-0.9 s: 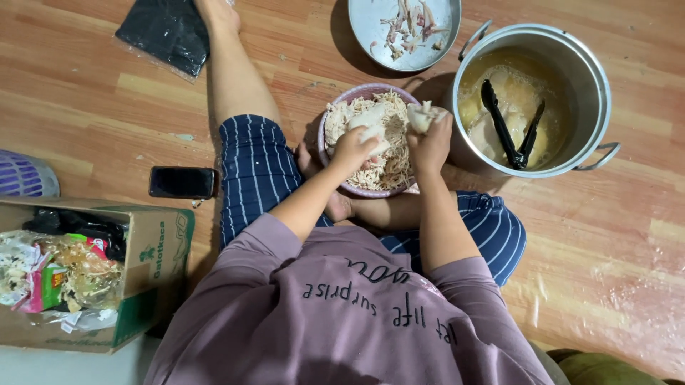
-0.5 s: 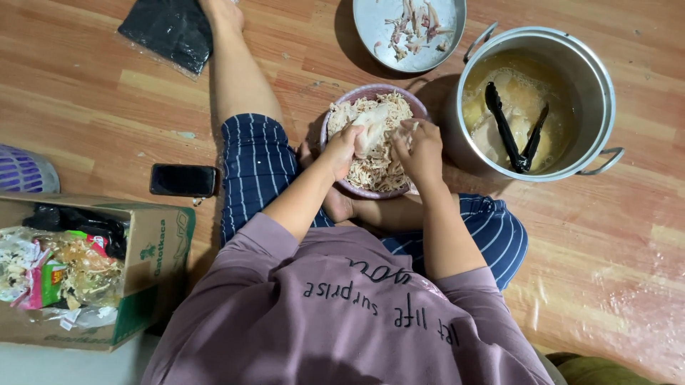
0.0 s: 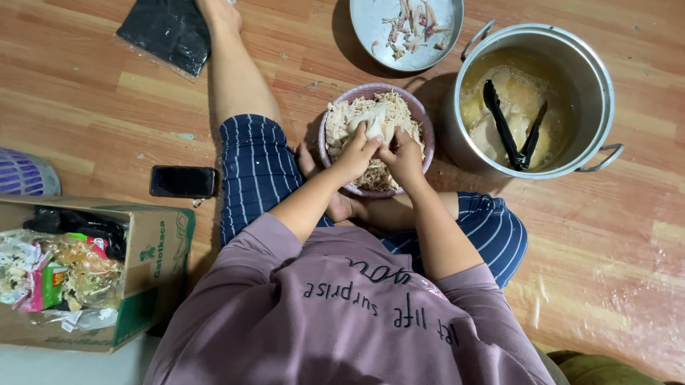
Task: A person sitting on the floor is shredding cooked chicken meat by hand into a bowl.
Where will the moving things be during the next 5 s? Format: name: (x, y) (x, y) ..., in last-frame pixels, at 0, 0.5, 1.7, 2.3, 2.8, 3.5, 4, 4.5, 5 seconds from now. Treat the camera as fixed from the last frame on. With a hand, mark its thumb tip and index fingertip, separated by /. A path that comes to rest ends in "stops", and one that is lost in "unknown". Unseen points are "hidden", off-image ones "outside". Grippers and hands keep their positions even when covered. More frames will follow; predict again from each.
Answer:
left hand: (383, 139)/(370, 121) (374, 122)/(371, 113) (376, 138)/(370, 139) (382, 146)/(371, 133) (377, 142)/(377, 130) (378, 138)/(375, 133) (380, 139)/(378, 128) (385, 135)/(381, 127) (385, 136)/(380, 122)
right hand: (382, 145)/(387, 136) (415, 126)/(418, 122) (383, 139)/(391, 111) (386, 133)/(390, 125) (382, 141)/(386, 136) (384, 138)/(389, 130) (389, 137)/(389, 130) (388, 134)/(399, 134) (392, 133)/(393, 123)

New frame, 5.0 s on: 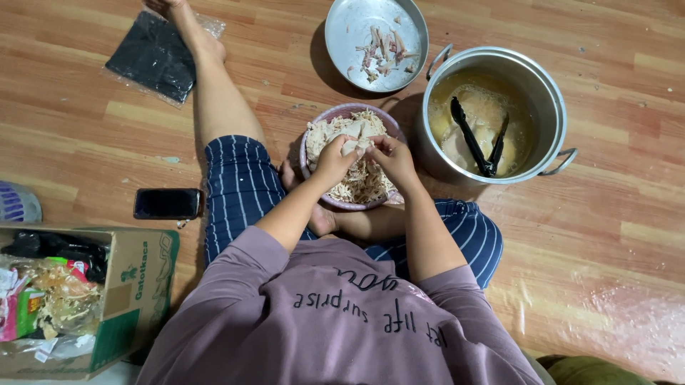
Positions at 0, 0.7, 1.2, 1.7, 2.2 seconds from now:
left hand: (361, 154)/(356, 142) (365, 156)/(358, 145) (354, 148)/(344, 134) (354, 153)/(346, 143) (353, 147)/(343, 126)

